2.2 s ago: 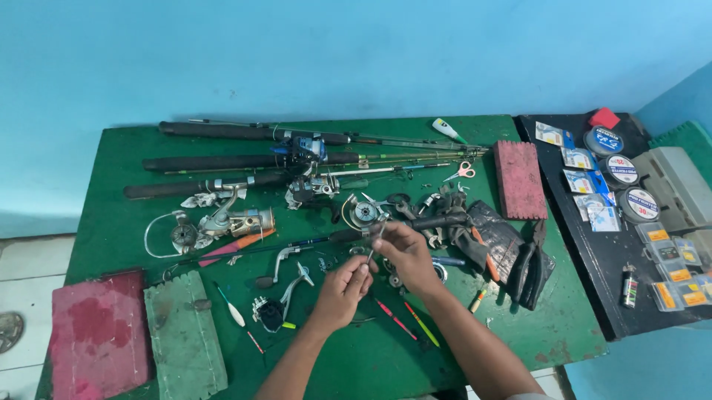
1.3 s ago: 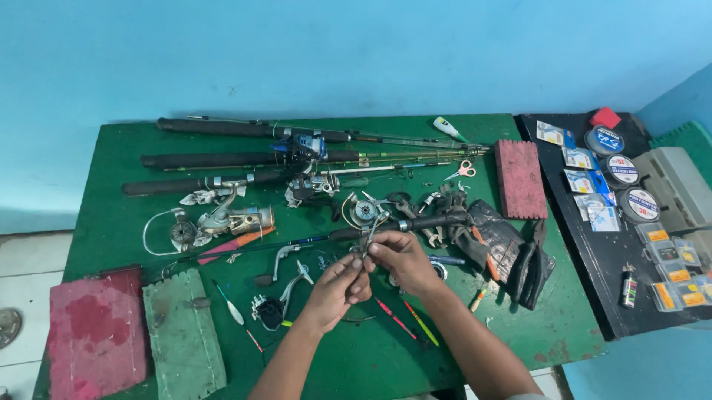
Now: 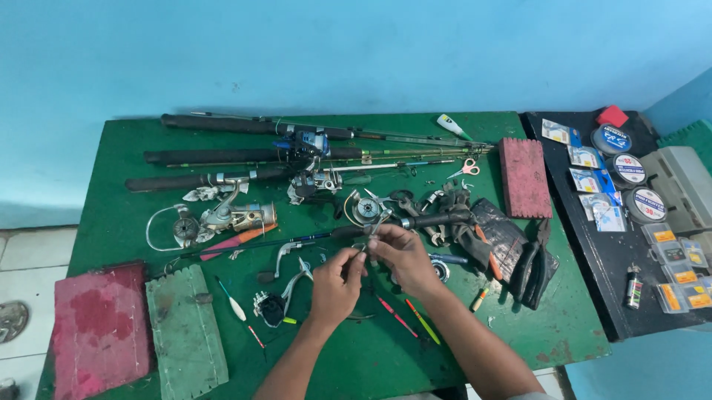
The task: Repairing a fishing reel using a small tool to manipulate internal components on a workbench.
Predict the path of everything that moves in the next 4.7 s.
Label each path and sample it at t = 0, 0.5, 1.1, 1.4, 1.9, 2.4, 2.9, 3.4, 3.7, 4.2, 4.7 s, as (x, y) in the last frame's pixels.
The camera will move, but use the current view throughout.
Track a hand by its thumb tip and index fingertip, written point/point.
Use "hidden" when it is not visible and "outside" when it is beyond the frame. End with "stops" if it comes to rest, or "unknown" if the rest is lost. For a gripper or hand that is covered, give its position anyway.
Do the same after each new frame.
thin metal reel shaft: (370, 236) (370, 236) (369, 237) (351, 225) (318, 215) (327, 217) (360, 235) (362, 232) (369, 240) (375, 239) (375, 253)
left hand: (362, 254)/(367, 262) (361, 254)/(370, 262) (358, 256)/(366, 259) (345, 249)/(354, 250) (321, 237)/(332, 233) (334, 239)/(341, 235) (362, 256)/(361, 256) (360, 255)/(359, 265) (371, 260)/(370, 265) (370, 266)/(368, 271) (374, 269)/(372, 273)
right hand: (367, 243)/(369, 235) (363, 246)/(365, 237) (361, 251)/(366, 240) (377, 233)/(366, 232) (344, 255)/(345, 244) (364, 241)/(356, 242) (373, 233)/(366, 230) (361, 248)/(362, 235) (370, 237)/(365, 236) (367, 248)/(366, 220) (375, 236)/(380, 211)

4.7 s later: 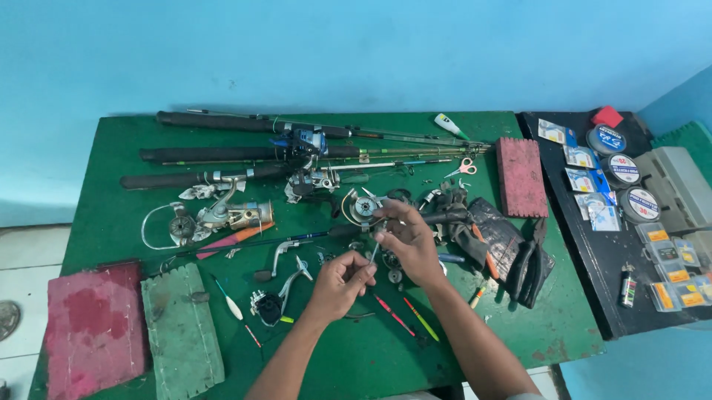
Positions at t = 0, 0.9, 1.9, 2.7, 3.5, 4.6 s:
left hand: (374, 267)/(371, 271) (375, 266)/(374, 275) (372, 266)/(382, 272) (366, 261)/(380, 265) (368, 262)/(383, 265) (370, 262)/(390, 268)
right hand: (375, 235)/(380, 210) (379, 233)/(384, 213) (382, 231)/(385, 236) (376, 233)/(370, 225) (379, 231)/(382, 217) (404, 217)/(406, 203)

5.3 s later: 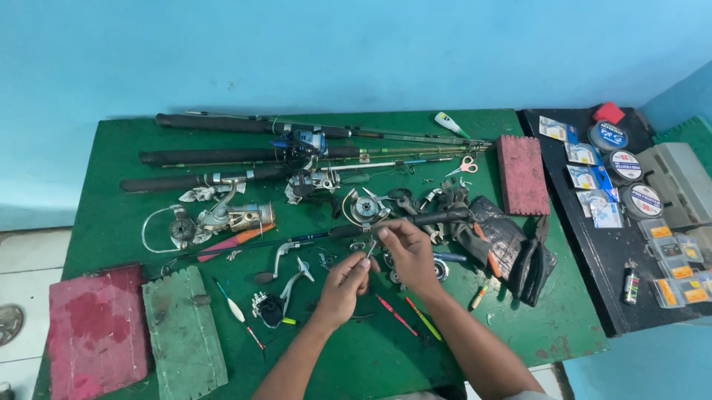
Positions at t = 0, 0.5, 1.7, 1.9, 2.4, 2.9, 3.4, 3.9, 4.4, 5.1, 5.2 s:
left hand: (367, 260)/(381, 266) (360, 254)/(370, 273) stops
right hand: (381, 229)/(375, 227) (376, 232)/(380, 237) (376, 233)/(383, 242) (376, 232)/(382, 240) (377, 235)/(380, 243) (374, 234)/(381, 243) (379, 226)/(385, 236) (373, 235)/(380, 244) stops

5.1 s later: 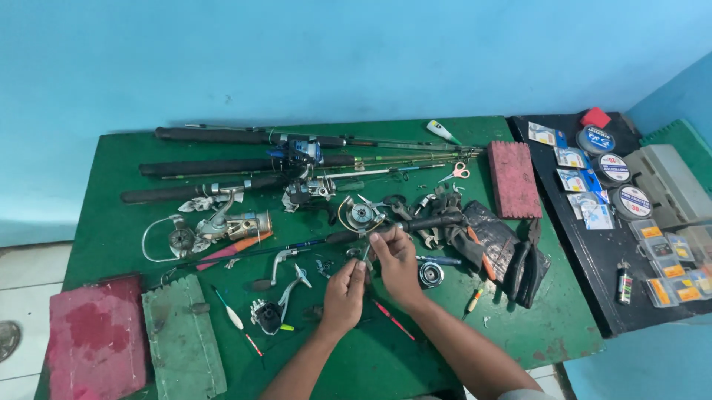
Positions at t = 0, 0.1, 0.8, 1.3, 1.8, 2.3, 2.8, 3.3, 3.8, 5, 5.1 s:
right hand: (373, 238)/(378, 248) (372, 242)/(378, 251) (373, 239)/(378, 249) (376, 237)/(381, 248) (372, 244)/(377, 253) (369, 246)/(376, 254) (369, 244)/(376, 254) (369, 234)/(374, 245) (391, 226)/(389, 228) (372, 246)/(370, 245) (373, 247)/(371, 247)

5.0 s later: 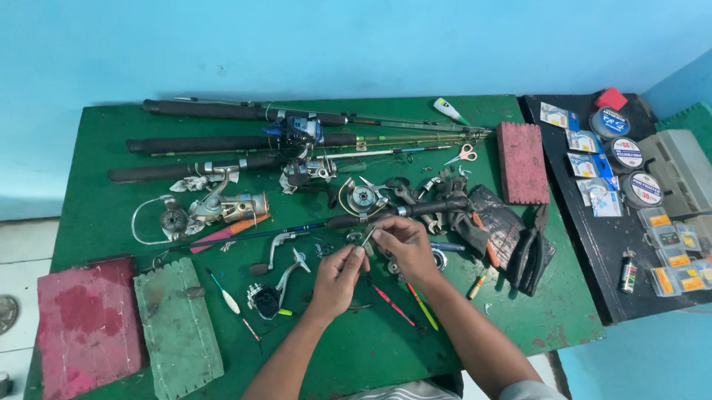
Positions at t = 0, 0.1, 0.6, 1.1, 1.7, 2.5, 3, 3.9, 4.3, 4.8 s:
left hand: (359, 249)/(370, 272) (359, 249)/(370, 272) (359, 254)/(360, 263) (353, 245)/(368, 248) (356, 247)/(369, 245) (355, 250)/(365, 243) (353, 250)/(361, 241) (353, 250)/(365, 248) (354, 250)/(365, 243) (351, 248)/(366, 252)
right hand: (374, 231)/(371, 230) (374, 232)/(372, 231) (372, 235)/(373, 234) (366, 232)/(364, 217) (365, 235)/(362, 227) (361, 233)/(357, 236) (361, 232)/(358, 239) (361, 233)/(358, 233) stops

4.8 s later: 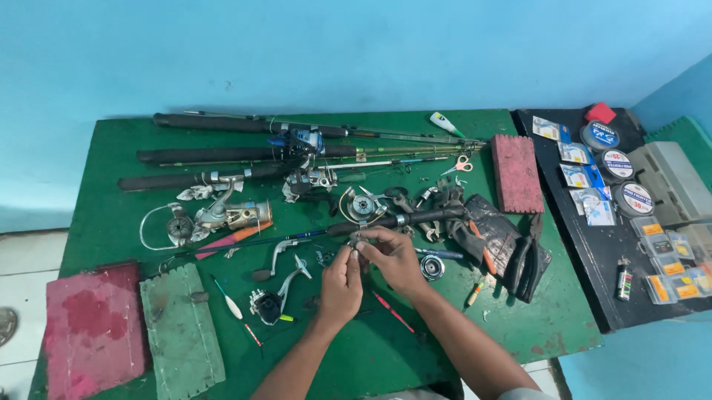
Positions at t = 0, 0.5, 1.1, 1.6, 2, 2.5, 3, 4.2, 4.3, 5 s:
right hand: (360, 240)/(354, 237) (360, 238)/(354, 234) (358, 239)/(354, 235) (358, 238)/(354, 240) (358, 238)/(358, 242) (361, 238)/(356, 242) (359, 240)/(357, 240) (387, 219)/(377, 218) (385, 221)/(375, 220) (362, 237)/(359, 236)

